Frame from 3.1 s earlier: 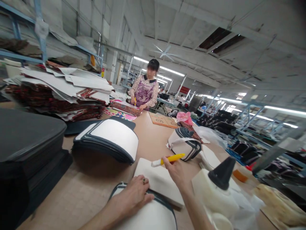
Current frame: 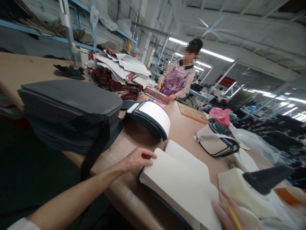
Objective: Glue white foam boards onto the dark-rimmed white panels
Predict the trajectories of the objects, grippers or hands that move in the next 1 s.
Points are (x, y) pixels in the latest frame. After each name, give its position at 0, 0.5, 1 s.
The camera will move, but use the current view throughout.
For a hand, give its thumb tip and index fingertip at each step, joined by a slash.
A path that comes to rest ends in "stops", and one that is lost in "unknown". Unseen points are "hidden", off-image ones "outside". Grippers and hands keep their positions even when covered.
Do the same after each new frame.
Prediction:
white foam board: (181, 188) (176, 187) (174, 191)
left hand: (153, 165)/(157, 159) (146, 170)/(153, 165) (147, 171)/(152, 166)

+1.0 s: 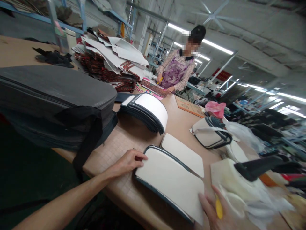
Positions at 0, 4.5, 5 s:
yellow-handled glue brush: (219, 208) (204, 207) (203, 204)
left hand: (143, 165)/(149, 160) (152, 162)/(149, 163) (146, 161)/(150, 154)
right hand: (203, 194)/(211, 187) (196, 196)/(203, 187) (194, 194)/(207, 185)

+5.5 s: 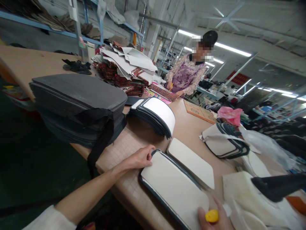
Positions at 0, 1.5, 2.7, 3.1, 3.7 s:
yellow-handled glue brush: (214, 215) (218, 219) hidden hidden (178, 184)
white foam board: (175, 190) (172, 187) (170, 182) stops
left hand: (150, 165)/(156, 151) (157, 170)/(168, 168) (166, 186)/(171, 184) (164, 185)/(165, 170) (161, 182)/(167, 167)
right hand: (202, 204)/(212, 195) (202, 205)/(208, 202) unknown

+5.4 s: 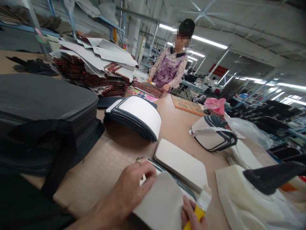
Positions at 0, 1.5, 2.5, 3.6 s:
yellow-handled glue brush: (197, 214) (215, 214) (216, 217) (199, 217)
white foam board: (163, 199) (173, 212) stops
left hand: (153, 178)/(154, 185) (155, 204)/(166, 184) (155, 218)/(167, 187) (152, 201)/(159, 177)
right hand: (184, 207)/(183, 199) (198, 208)/(202, 201) (196, 203)/(195, 196) (187, 209)/(185, 195)

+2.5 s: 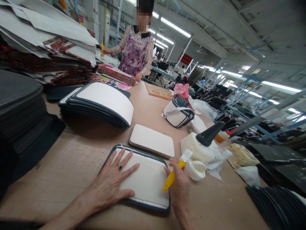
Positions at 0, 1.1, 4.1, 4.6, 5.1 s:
yellow-handled glue brush: (175, 172) (164, 177) hidden hidden (142, 106)
dark-rimmed white panel: (105, 100) (105, 100) (105, 100) (105, 101) (114, 104)
left hand: (131, 192)/(139, 165) (126, 181)/(132, 159) (54, 127)/(30, 120) (84, 99)/(72, 89) (84, 101)/(78, 95)
right hand: (163, 169)/(162, 164) (155, 175)/(154, 166) unknown

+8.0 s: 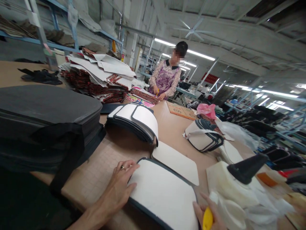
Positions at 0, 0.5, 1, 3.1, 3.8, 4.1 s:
yellow-handled glue brush: (208, 216) (207, 191) (206, 171) outside (274, 225) outside
dark-rimmed white panel: (145, 119) (145, 119) (145, 119) (137, 105) (135, 104) (135, 104)
left hand: (135, 185)/(143, 170) (163, 206)/(166, 193) (166, 201)/(160, 194) (146, 116)/(151, 113) (163, 168)/(165, 159) (163, 168)/(165, 160)

